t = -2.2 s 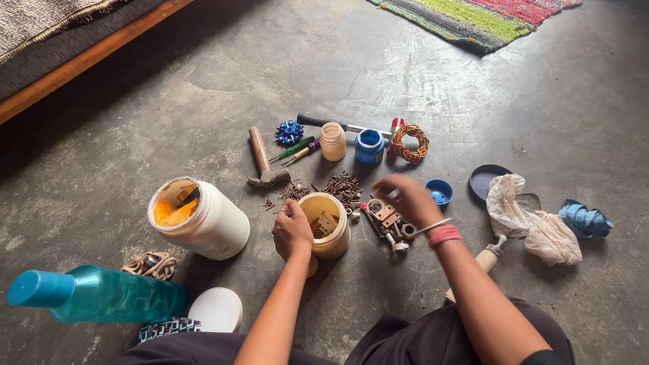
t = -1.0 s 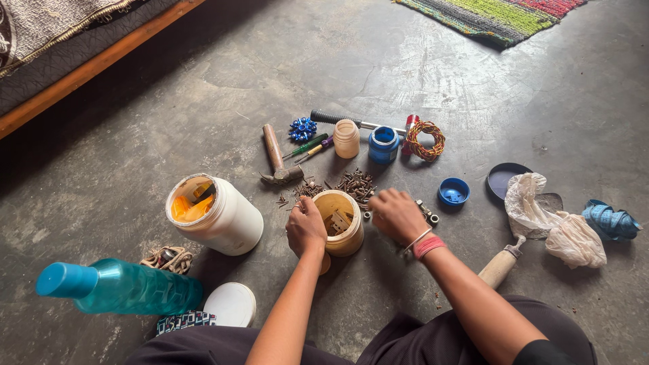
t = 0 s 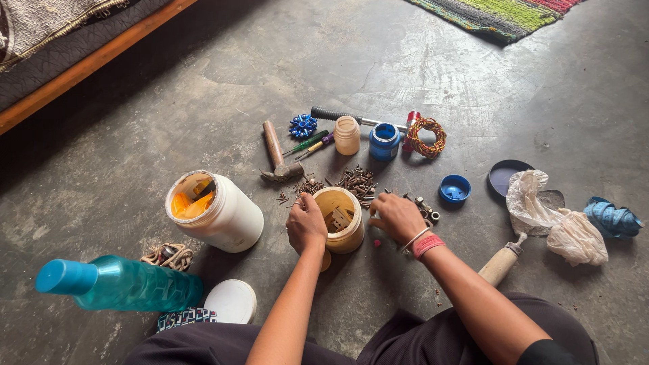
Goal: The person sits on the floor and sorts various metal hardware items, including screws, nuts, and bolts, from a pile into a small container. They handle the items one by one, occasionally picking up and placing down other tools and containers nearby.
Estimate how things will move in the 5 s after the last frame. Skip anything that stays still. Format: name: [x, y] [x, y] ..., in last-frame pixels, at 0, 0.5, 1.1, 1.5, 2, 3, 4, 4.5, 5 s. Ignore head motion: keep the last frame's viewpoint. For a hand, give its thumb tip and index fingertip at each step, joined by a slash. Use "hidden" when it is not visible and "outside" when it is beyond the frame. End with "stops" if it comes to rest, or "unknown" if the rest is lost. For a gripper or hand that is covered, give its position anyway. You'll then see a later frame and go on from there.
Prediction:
small silver nut: [372, 215] [338, 213] [341, 214] [342, 215] [342, 216] [342, 214] hidden hidden hidden
right hand: [368, 224]/[374, 213] [339, 217]/[343, 203] [346, 200]/[353, 180] [343, 215]/[328, 189] [340, 216]/[330, 186] [340, 215]/[328, 188] [481, 174]/[478, 164] [421, 200]/[416, 190] [420, 214]/[404, 202]

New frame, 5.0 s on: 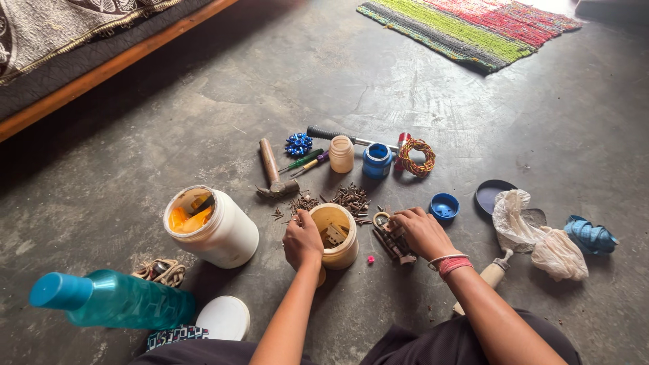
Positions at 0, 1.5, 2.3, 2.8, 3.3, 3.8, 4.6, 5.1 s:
rusty metal hinge: [392, 226] [394, 226] [340, 233] [338, 233] stops
right hand: [408, 230]/[393, 219] [400, 241]/[397, 221] [353, 242]/[345, 222] [353, 246]/[342, 223] [353, 243]/[345, 222] [354, 242]/[346, 220] [467, 166]/[473, 151] [383, 221]/[376, 200]

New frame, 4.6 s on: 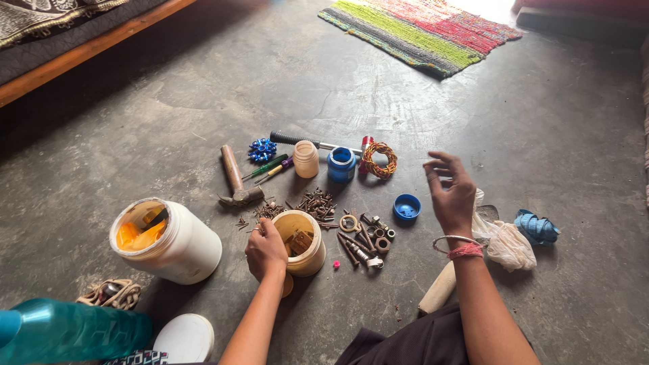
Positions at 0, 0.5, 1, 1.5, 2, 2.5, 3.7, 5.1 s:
beige ring: [348, 222] [348, 222] [348, 222] [348, 225] [345, 225] [348, 225] [322, 207] [309, 233]
right hand: [425, 168]/[430, 154] [348, 225]/[341, 204] [348, 232]/[339, 216] [348, 231]/[344, 219] [348, 234]/[339, 221] [347, 233]/[340, 217] [328, 207]/[325, 195] [311, 229]/[304, 217]

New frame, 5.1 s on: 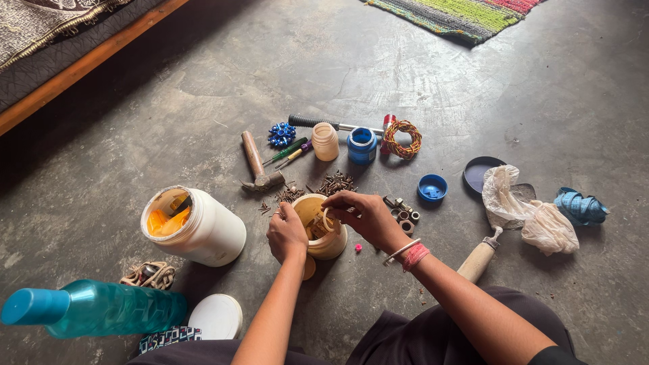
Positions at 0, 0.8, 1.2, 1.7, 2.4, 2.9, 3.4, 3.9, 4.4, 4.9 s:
beige ring: [330, 218] [323, 225] [323, 233] [324, 231] [323, 230] hidden hidden hidden hidden hidden
thick steel bolt with nut: [403, 205] [403, 205] [403, 205] [403, 205] [403, 205] [403, 205] [403, 205] [403, 205] [410, 202] [414, 189]
right hand: [332, 213]/[325, 202] [326, 222]/[326, 214] [322, 237]/[324, 222] [324, 244]/[324, 222] [328, 252]/[320, 211] [327, 246]/[318, 207] [387, 172]/[385, 159] [422, 213]/[406, 194] [410, 213]/[404, 193] [406, 189]/[411, 188]

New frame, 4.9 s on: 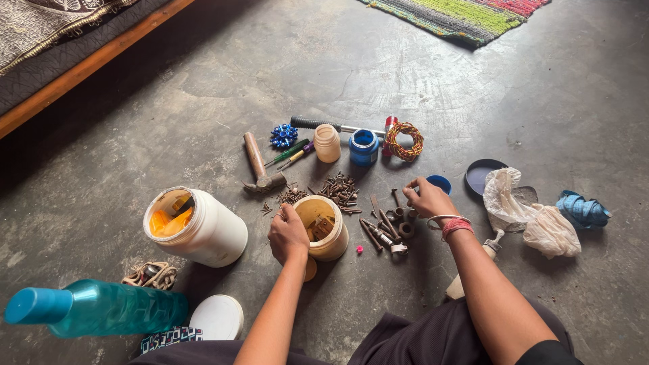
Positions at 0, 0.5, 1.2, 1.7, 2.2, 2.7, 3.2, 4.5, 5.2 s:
thick steel bolt with nut: [414, 192] [410, 189] [340, 210] [332, 213] [332, 214] [325, 223] [326, 222] [332, 220] hidden
right hand: [406, 191]/[411, 191] [411, 174]/[400, 184] [337, 218]/[340, 208] [345, 217]/[340, 207] [345, 217]/[339, 201] [336, 226]/[331, 215] [333, 230]/[329, 217] [335, 228]/[338, 213] [381, 204]/[392, 179]

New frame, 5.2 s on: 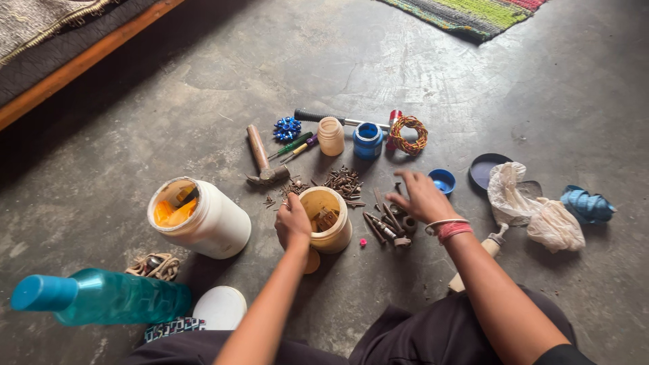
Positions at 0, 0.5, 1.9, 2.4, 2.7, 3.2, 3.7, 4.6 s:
thin dark bolt: [399, 189] [399, 189] [322, 198] [325, 200] hidden hidden hidden hidden
left hand: [290, 195]/[295, 205] [321, 262]/[305, 216] [329, 266]/[303, 218] [328, 267]/[301, 219] [329, 266]/[301, 218] [329, 267]/[300, 218] [324, 245]/[302, 206] [324, 256]/[300, 211]
right hand: [384, 198]/[395, 173] [392, 225]/[404, 198] [328, 263]/[325, 208] [328, 260]/[325, 207] [330, 259]/[327, 205] [330, 256]/[326, 205] [330, 254]/[325, 205] [412, 222]/[427, 200]

